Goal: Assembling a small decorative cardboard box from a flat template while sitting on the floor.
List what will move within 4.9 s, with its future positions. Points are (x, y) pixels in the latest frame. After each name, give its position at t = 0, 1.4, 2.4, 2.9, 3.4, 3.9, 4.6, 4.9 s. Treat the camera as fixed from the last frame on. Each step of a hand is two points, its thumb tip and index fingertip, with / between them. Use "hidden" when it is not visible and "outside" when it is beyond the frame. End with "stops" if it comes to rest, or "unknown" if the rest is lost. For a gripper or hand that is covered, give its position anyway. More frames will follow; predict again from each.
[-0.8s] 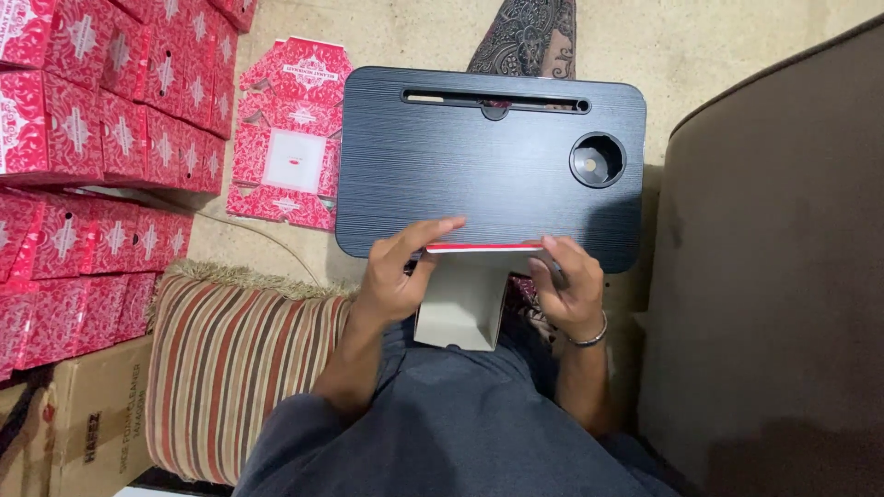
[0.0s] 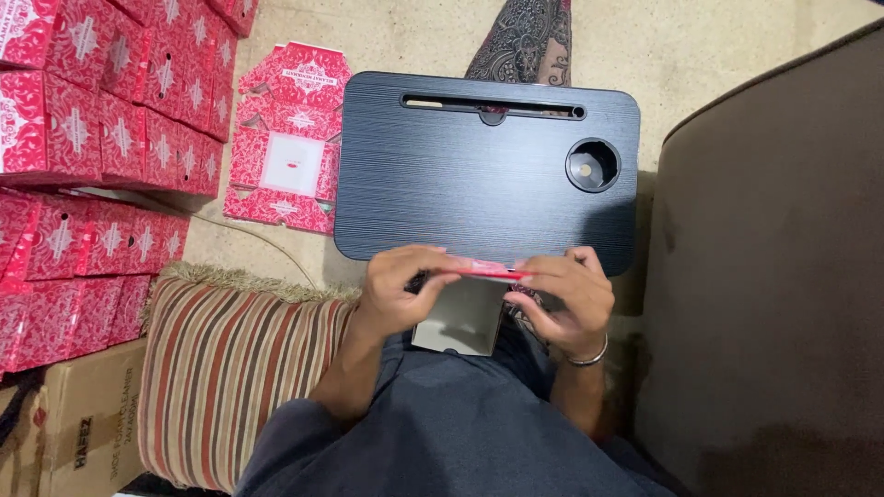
red patterned cardboard box with lid: (464, 304) (476, 262) (481, 247) (482, 243) (483, 242) (484, 236) (484, 224) (484, 219)
left hand: (462, 273)/(461, 270) (460, 243)/(454, 252) (441, 236)/(426, 220) (446, 240)/(430, 228) (448, 242)/(431, 230) (448, 241)/(433, 230) (446, 242)/(437, 218) (442, 239)/(440, 239)
right hand: (506, 293)/(517, 281) (536, 249)/(541, 255) (527, 253)/(544, 244) (522, 254)/(537, 255) (520, 252)/(537, 255) (518, 250)/(534, 252) (524, 263)/(548, 228) (522, 254)/(529, 247)

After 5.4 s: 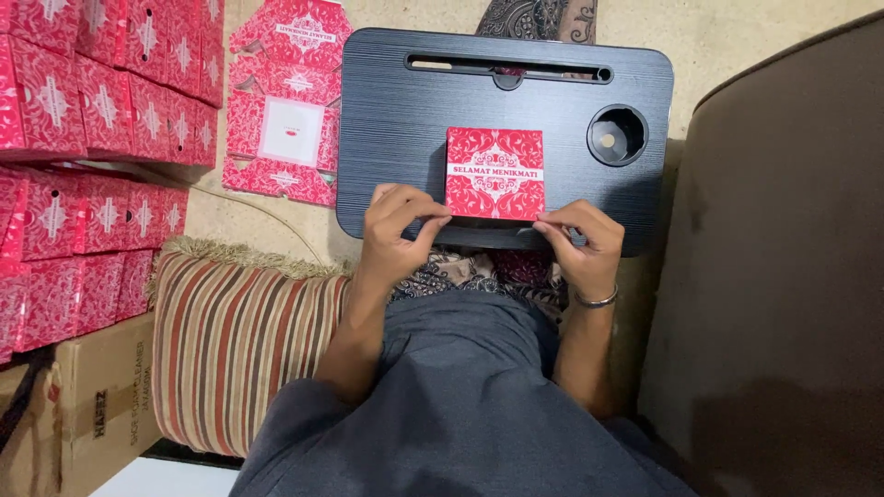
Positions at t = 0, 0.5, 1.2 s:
left hand: (450, 211)/(448, 214) (454, 211)/(452, 209) (471, 216)/(456, 174)
right hand: (532, 218)/(537, 216) (532, 209)/(537, 207) (532, 202)/(540, 196)

